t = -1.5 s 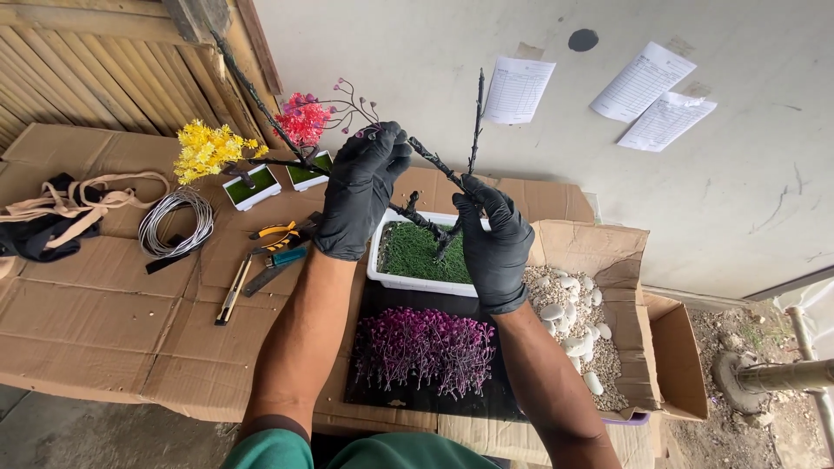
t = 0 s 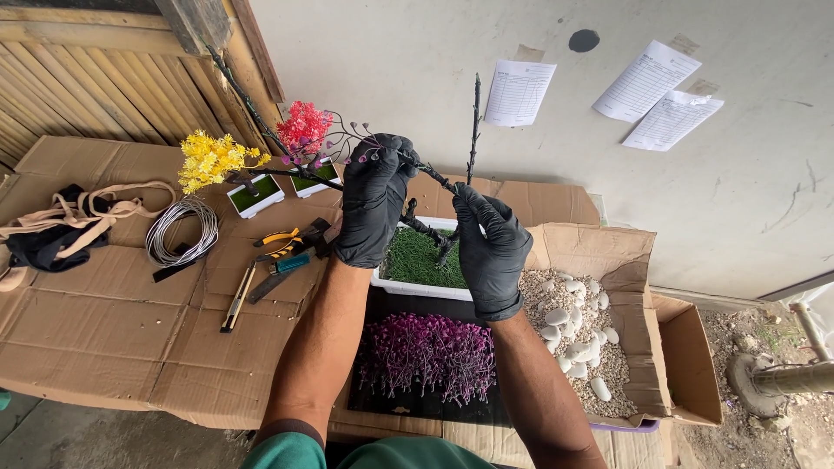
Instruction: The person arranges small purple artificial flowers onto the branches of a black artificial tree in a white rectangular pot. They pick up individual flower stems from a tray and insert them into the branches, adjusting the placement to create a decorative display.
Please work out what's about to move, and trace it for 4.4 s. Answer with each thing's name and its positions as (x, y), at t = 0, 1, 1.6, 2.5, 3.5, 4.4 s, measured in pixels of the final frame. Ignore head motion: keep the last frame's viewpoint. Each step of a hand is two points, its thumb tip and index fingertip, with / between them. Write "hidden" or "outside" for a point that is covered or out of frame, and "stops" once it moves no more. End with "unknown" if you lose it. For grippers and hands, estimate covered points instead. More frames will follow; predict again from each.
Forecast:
purple flower sprig: (336, 139) (354, 125) (351, 128) (353, 121) hidden hidden
left hand: (369, 150)/(394, 138) (376, 153)/(394, 137) (367, 149)/(393, 136) (397, 169)/(394, 140) (403, 354)/(393, 346) (433, 363)/(436, 361)
right hand: (459, 197)/(463, 186) (457, 198)/(462, 186) (458, 200)/(462, 188) (455, 225)/(483, 191) (431, 342)/(440, 339) (471, 321)/(481, 328)

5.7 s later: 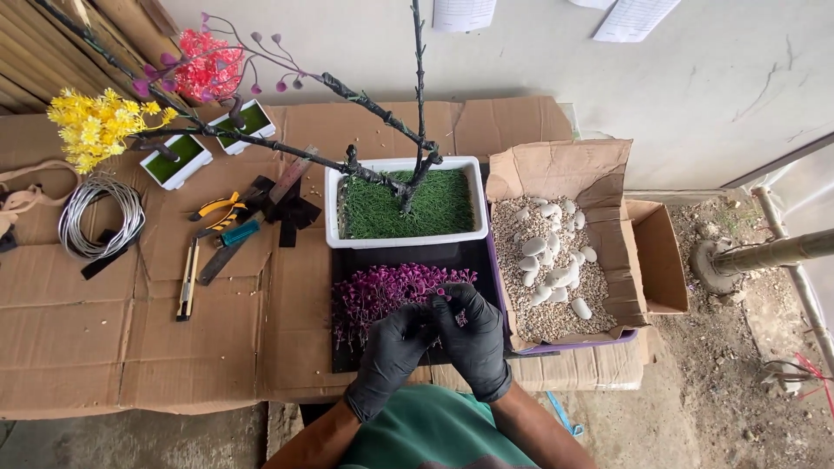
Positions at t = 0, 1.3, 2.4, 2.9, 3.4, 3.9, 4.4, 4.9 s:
purple flower sprig: (446, 300) (342, 254) (357, 229) (354, 228) (345, 214) (372, 203) (340, 189) (333, 210)
left hand: (440, 328)/(442, 312) (390, 267)/(387, 264) (387, 230)/(378, 219) (398, 219)/(385, 201) (406, 222)/(394, 196) (408, 235)/(395, 201) (392, 228)/(375, 207) (368, 211)/(353, 218)
right hand: (437, 300)/(442, 292) (418, 285)/(419, 273) (414, 226)/(419, 225) (408, 220)/(414, 216) (398, 222)/(409, 208) (399, 230)/(411, 225) (382, 223)/(380, 213) (374, 223)/(379, 211)

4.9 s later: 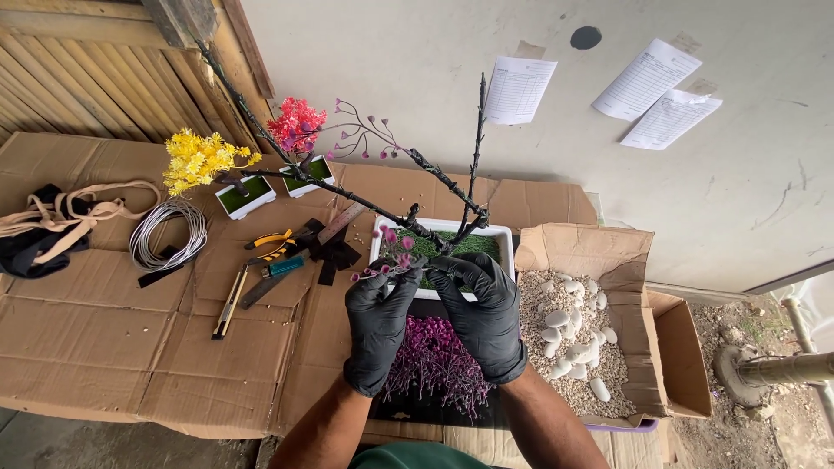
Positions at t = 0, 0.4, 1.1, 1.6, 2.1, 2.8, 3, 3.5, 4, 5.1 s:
purple flower sprig: (395, 255) (449, 262) (473, 241) (461, 236) (453, 193) (456, 223) stops
left hand: (423, 261)/(407, 265) (430, 249)/(423, 237) (422, 240)/(422, 230) (413, 223)/(416, 217) (411, 207)/(412, 205) (416, 198)/(421, 199) stops
right hand: (429, 270)/(436, 261) (448, 252)/(465, 227) (427, 235)/(439, 229) (413, 225)/(427, 205) (437, 248)/(443, 232) (429, 228)/(438, 211) (425, 222)/(435, 210) (426, 222)/(435, 209) (427, 224)/(434, 212) (432, 226)/(439, 214)

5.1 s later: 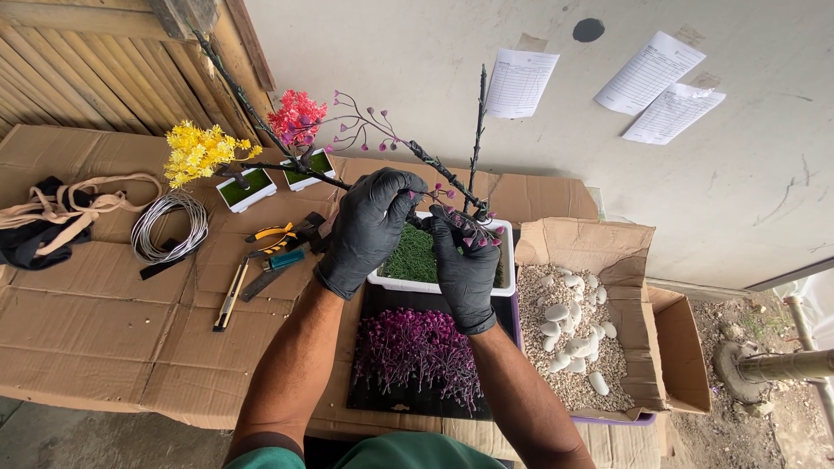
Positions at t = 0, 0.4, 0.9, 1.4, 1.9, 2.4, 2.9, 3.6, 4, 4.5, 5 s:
left hand: (416, 188)/(421, 189) (415, 188)/(420, 189) (420, 188)/(422, 187) (425, 199)/(424, 183) (419, 202)/(412, 194) (418, 200)/(411, 194) (417, 201)/(410, 194) (420, 202)/(412, 189) (415, 201)/(409, 191) (411, 201)/(405, 191) (417, 205)/(407, 190)
right hand: (434, 217)/(440, 206) (432, 219)/(439, 207) (421, 206)/(434, 192) (417, 199)/(429, 193) (420, 195)/(432, 188) (420, 192)/(432, 190) (407, 192)/(423, 193) (418, 190)/(429, 187) (415, 190)/(426, 189) (411, 195)/(426, 194) (413, 207)/(432, 200)

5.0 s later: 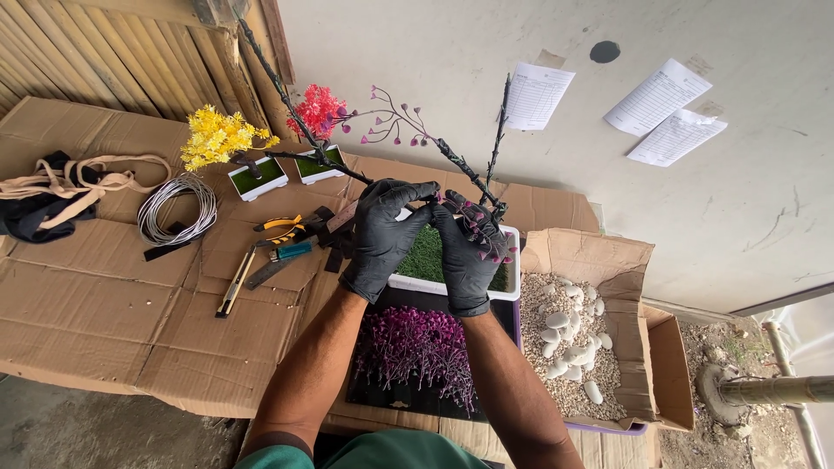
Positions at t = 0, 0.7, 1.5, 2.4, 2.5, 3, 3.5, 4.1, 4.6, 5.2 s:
purple flower sprig: (477, 228) (469, 238) stops
purple flower sprig: hidden hidden hidden hidden hidden hidden hidden hidden (477, 340) (466, 357)
left hand: (439, 203)/(431, 188) (444, 201)/(439, 194) (444, 203)/(437, 193) (417, 230)/(408, 212) (401, 255)/(391, 239) (396, 344)/(392, 331) (410, 356)/(402, 349) (407, 349)/(404, 348) (417, 372)/(430, 341) (436, 364)/(441, 365)
right hand: (436, 204)/(455, 199) (454, 313)/(460, 301) (472, 329)/(476, 317) (460, 356)/(461, 344) (458, 361)/(458, 349) (450, 361)/(455, 349) (439, 359)/(445, 351) (463, 346)/(469, 345) (473, 339)/(476, 343) (469, 354)/(466, 348)

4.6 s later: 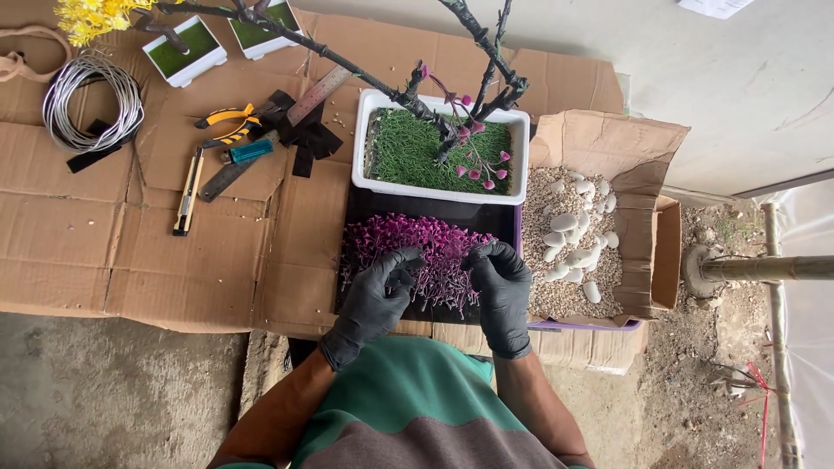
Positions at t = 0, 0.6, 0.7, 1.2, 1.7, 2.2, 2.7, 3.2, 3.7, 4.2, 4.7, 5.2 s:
purple flower sprig: (474, 254) (461, 270) (468, 259) (470, 267) (491, 253) (461, 257) (411, 221) (388, 193) (349, 165) (347, 134) (310, 68) (327, 5)
left hand: (406, 288)/(419, 253) (427, 277)/(433, 277) (425, 278)/(428, 282) (436, 280)/(426, 277) (429, 279)/(420, 271) (464, 267)/(457, 235) (397, 223)/(401, 226) (368, 226)/(349, 177) (400, 208)/(389, 196) (400, 173)/(391, 160) (387, 106)/(381, 98) (397, 53)/(393, 41)
right hand: (469, 252)/(473, 257) (465, 265)/(461, 261) (470, 254)/(468, 256) (474, 266)/(477, 269) (506, 251)/(500, 252) (482, 250)/(479, 282) (450, 240)/(455, 224) (429, 222)/(434, 223) (391, 207)/(399, 199) (387, 189)/(399, 174) (410, 127)/(424, 121) (410, 89)/(436, 71)

